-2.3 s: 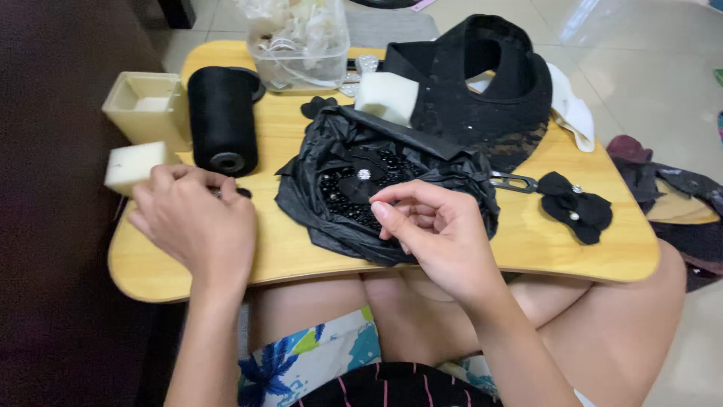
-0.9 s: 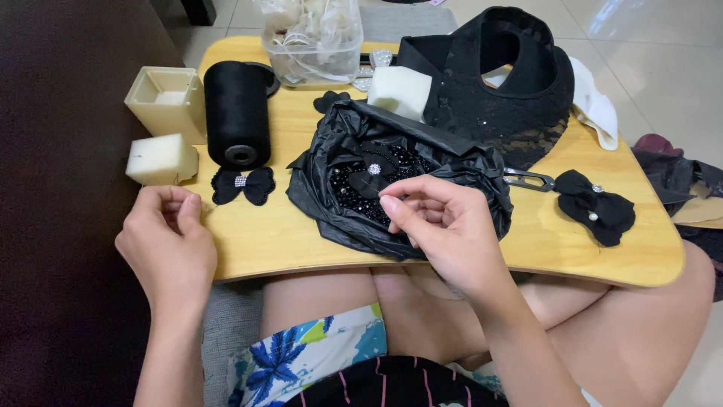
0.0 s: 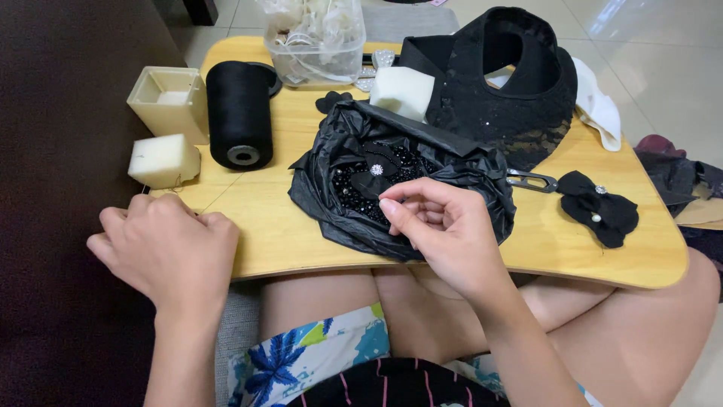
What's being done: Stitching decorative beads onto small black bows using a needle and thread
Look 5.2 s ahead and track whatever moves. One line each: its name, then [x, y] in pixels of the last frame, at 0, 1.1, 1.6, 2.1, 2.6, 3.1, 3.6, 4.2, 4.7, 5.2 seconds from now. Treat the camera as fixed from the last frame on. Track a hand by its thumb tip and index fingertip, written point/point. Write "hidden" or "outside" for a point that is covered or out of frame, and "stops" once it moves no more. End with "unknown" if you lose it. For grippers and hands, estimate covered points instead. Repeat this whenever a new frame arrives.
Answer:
black thread spool: [239, 115] [239, 115] [239, 115] [239, 115] [239, 115] [246, 116] [251, 116] [256, 121] stops
cream cube pincushion: [164, 161] [173, 156] [174, 153] [173, 148] [179, 158] stops
red and clear needle threader: hidden hidden hidden hidden hidden hidden [404, 180] [422, 167] [497, 174] [460, 179]
left hand: [198, 217]/[177, 218] [206, 201]/[196, 203] [204, 191]/[187, 194] [207, 182]/[203, 179] [276, 195]/[279, 183] [306, 147]/[309, 154] [341, 197]/[358, 173] [403, 198]/[413, 183] [454, 199]/[461, 176] [419, 211]/[427, 216]
right hand: [387, 210]/[380, 202] [390, 212]/[383, 204] [391, 213]/[384, 203] [391, 213]/[384, 201] [402, 212]/[395, 201] [436, 203]/[432, 193] [402, 194]/[386, 143] [406, 195]/[399, 187] [465, 190]/[464, 185] [429, 194]/[427, 199]

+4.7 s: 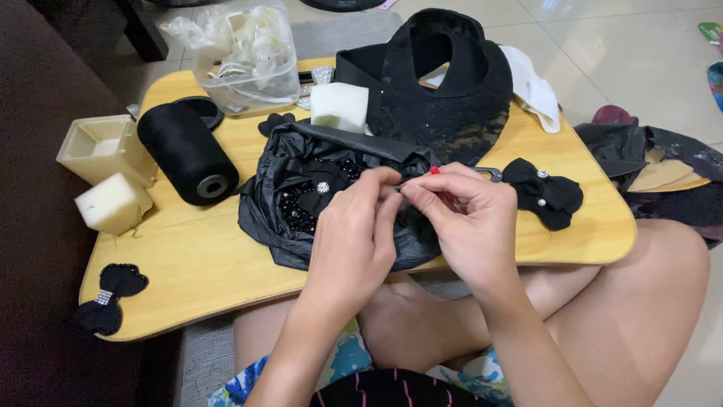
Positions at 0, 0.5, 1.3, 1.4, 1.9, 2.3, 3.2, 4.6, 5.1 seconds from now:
red and clear needle threader: [435, 172] [400, 182] [477, 185] hidden hidden hidden [411, 203] [410, 216] [408, 200]
left hand: [393, 203]/[397, 180] [365, 219]/[372, 223] [428, 202]/[437, 203] [423, 200]/[433, 198] [390, 186]/[392, 178] [381, 186]/[381, 178] [379, 192]/[378, 181] [370, 192]/[370, 191] [390, 202]/[393, 192]
right hand: [408, 192]/[406, 187] [373, 201]/[372, 206] [447, 192]/[443, 194] [451, 186]/[443, 181] [431, 188]/[426, 178] [408, 198]/[407, 179] [395, 211]/[395, 190] [387, 218]/[384, 203] [397, 209]/[388, 188]

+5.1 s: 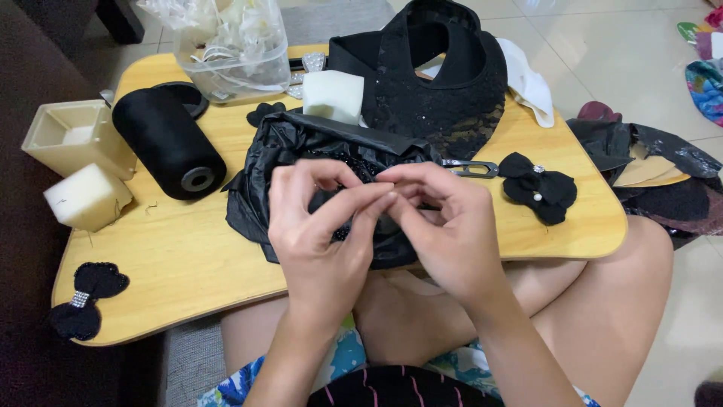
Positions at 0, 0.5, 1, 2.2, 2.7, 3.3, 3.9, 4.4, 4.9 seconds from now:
red and clear needle threader: [401, 195] [398, 180] [394, 187] [384, 195] hidden hidden [499, 144] stops
left hand: [383, 198]/[387, 187] [362, 196]/[365, 196] [378, 201]/[391, 158] [354, 178]/[357, 164] [358, 181]/[358, 166] [347, 175]/[348, 167] [334, 172]/[335, 167] [304, 181]/[306, 172] [283, 187]/[283, 181]
right hand: [389, 204]/[379, 182] [407, 185]/[398, 161] [405, 187]/[393, 170] [395, 200]/[385, 181] [397, 191]/[390, 191] [436, 194]/[427, 193] [486, 151]/[488, 140] [325, 183]/[321, 173] [370, 167]/[367, 172]

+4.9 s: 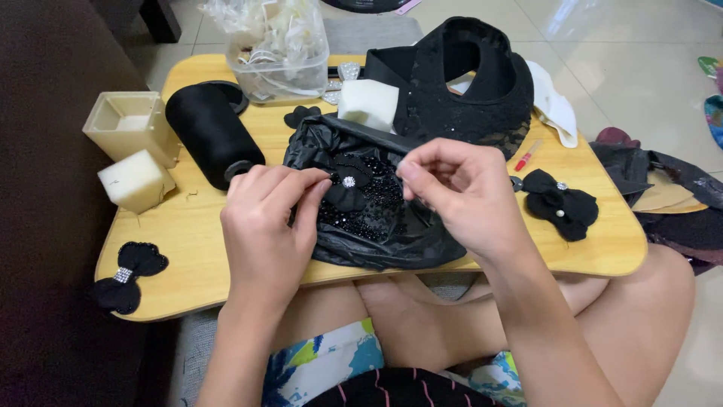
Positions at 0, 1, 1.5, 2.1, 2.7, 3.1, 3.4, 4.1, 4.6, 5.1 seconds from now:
black thread spool: [214, 136] [214, 136] [214, 136] [214, 136] [211, 161] [207, 162] [203, 164] [223, 162] [215, 137] [213, 124]
sewing needle: hidden hidden hidden hidden hidden hidden hidden hidden [493, 118] [474, 123]
left hand: [323, 185]/[324, 180] [375, 181]/[364, 170] [362, 201]/[356, 189] [355, 201]/[356, 189] [353, 199]/[352, 179] [313, 193]/[337, 192] [291, 209]/[311, 208] [343, 201]/[364, 201] [263, 205]/[283, 210] [221, 194]/[222, 175]
right hand: [403, 173]/[400, 177] [424, 227]/[421, 230] [359, 186]/[344, 166] [311, 178]/[308, 175] [390, 119]/[392, 124] [441, 167]/[442, 165] [411, 143]/[407, 155] [521, 98]/[517, 120] [489, 126]/[479, 136] [475, 130]/[466, 144]

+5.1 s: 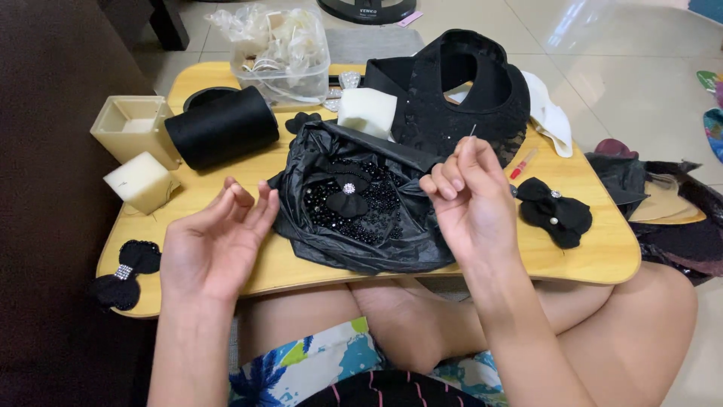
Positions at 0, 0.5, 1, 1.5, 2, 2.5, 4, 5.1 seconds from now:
sewing needle: [472, 131] [516, 113] [601, 138] [679, 161] [677, 156] [676, 152] hidden [580, 151]
left hand: [229, 195]/[230, 177] [244, 203]/[240, 183] [309, 203]/[307, 186] [400, 200]/[411, 181] [352, 164]/[356, 151] [322, 164]/[325, 155] [531, 161]/[533, 165] [272, 166]/[282, 168]
right hand: [473, 137]/[464, 150] [515, 121]/[502, 132] [582, 125]/[569, 142] [678, 167]/[669, 173] [687, 172]/[676, 177] [676, 151]/[664, 162] [647, 144]/[631, 154] [587, 152]/[576, 166]

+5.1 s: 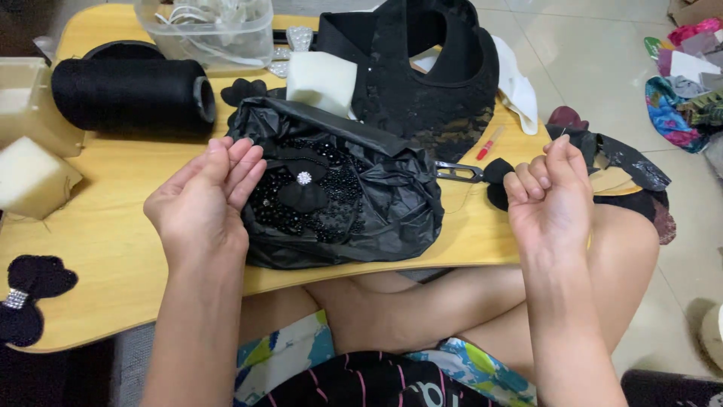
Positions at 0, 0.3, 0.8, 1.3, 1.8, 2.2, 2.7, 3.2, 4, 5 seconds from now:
sewing needle: [564, 132] [557, 130] [573, 123] [596, 117] [606, 126] [584, 129] [579, 138] [565, 141] hidden hidden
strand of black thread: [243, 155] [240, 157] hidden hidden hidden hidden [255, 156] [250, 162] [197, 210] [221, 248]
metal thread snips: [459, 172] [459, 172] [459, 172] [459, 172] [459, 172] [459, 172] [459, 172] [459, 172] hidden [206, 181]
left hand: [205, 144]/[220, 146] [200, 142]/[216, 145] [200, 135]/[185, 131] [514, 183]/[512, 173] [468, 129]/[466, 127] [244, 119]/[253, 119] [201, 134]/[214, 136] [212, 137]/[221, 145] [205, 186]/[211, 190] [196, 201]/[201, 212]
right hand: [571, 134]/[558, 148] [565, 131]/[551, 146] [578, 128]/[569, 138] [603, 121]/[584, 137] [613, 130]/[593, 141] [589, 133]/[575, 143] [587, 141]/[570, 153] [568, 146]/[560, 158] [449, 164]/[452, 166] [198, 170]/[222, 191]

